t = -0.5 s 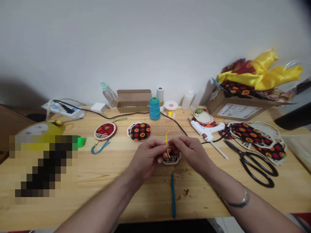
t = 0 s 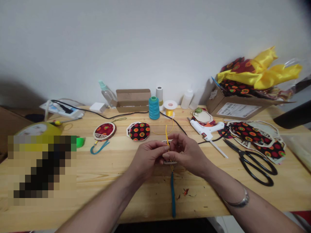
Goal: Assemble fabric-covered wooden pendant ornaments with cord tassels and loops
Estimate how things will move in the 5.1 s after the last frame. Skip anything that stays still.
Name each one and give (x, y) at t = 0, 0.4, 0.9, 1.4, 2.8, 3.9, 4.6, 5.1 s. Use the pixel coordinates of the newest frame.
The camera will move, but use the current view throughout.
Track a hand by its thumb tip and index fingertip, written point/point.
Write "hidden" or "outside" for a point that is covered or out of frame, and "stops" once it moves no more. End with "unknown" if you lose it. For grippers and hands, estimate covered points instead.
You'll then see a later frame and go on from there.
yellow cord: (168, 140) (168, 141) (168, 142) (170, 141) (173, 143) (174, 142) stops
left hand: (171, 146)/(171, 148) (171, 147)/(172, 148) (170, 146)/(170, 149) (172, 150)/(173, 151) (172, 150)/(171, 155) (173, 149)/(174, 151) (173, 150)/(172, 155) (172, 152)/(176, 154)
right hand: (164, 155)/(167, 139) (168, 154)/(167, 140) (174, 149)/(170, 135) (167, 146)/(171, 148) (173, 143)/(175, 149) (170, 147)/(173, 149) (173, 144)/(177, 149) (173, 145)/(176, 149)

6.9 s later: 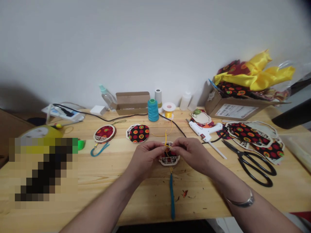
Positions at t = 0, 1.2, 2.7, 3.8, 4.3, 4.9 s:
yellow cord: (166, 143) (164, 143) (170, 145) stops
left hand: (168, 147)/(168, 148) (166, 147)/(165, 147) (172, 151)/(170, 155) (171, 151)/(169, 152) (171, 154)/(172, 156) (168, 147)/(169, 158)
right hand: (172, 148)/(172, 153) (167, 157)/(166, 160) (165, 151)/(165, 150) (172, 145)/(176, 152) (171, 146)/(175, 152) (172, 147)/(173, 150)

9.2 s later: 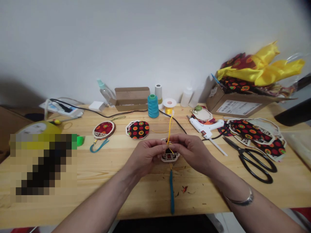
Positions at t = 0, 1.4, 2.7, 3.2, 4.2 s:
right hand: (170, 144)/(167, 147) (166, 157)/(167, 159) (165, 149)/(165, 145) (169, 146)/(172, 148) (172, 142)/(175, 149)

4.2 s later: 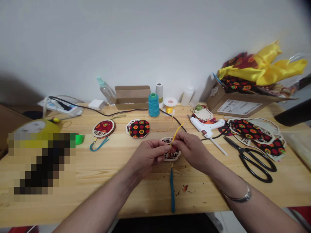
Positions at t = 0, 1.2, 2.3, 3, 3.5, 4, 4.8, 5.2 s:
left hand: (173, 147)/(171, 150) (172, 148)/(172, 141) (174, 153)/(178, 141) (172, 152)/(173, 153) (172, 152)/(170, 152) (173, 150)/(173, 152) (173, 148)/(172, 150) (171, 144)/(170, 147)

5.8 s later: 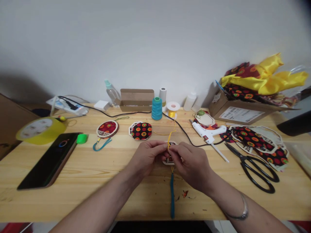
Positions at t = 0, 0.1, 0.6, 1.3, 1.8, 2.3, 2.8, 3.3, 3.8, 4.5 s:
yellow cord: (169, 143) (168, 143) (169, 143) (171, 144) (176, 144) stops
left hand: (171, 146)/(171, 146) (171, 145)/(171, 146) (170, 145)/(171, 145) (173, 146)/(171, 154) (176, 150)/(174, 158) (176, 149)/(175, 156) (174, 150)/(172, 157) (175, 150)/(173, 157) (172, 147)/(174, 152) (172, 147)/(170, 152)
right hand: (173, 152)/(170, 153) (172, 153)/(170, 154) (170, 155)/(169, 155) (172, 142)/(171, 149) (173, 142)/(180, 149) (172, 141)/(171, 150) (170, 151)/(169, 149) (172, 149)/(174, 151) (174, 146)/(175, 151) (176, 144)/(176, 149)

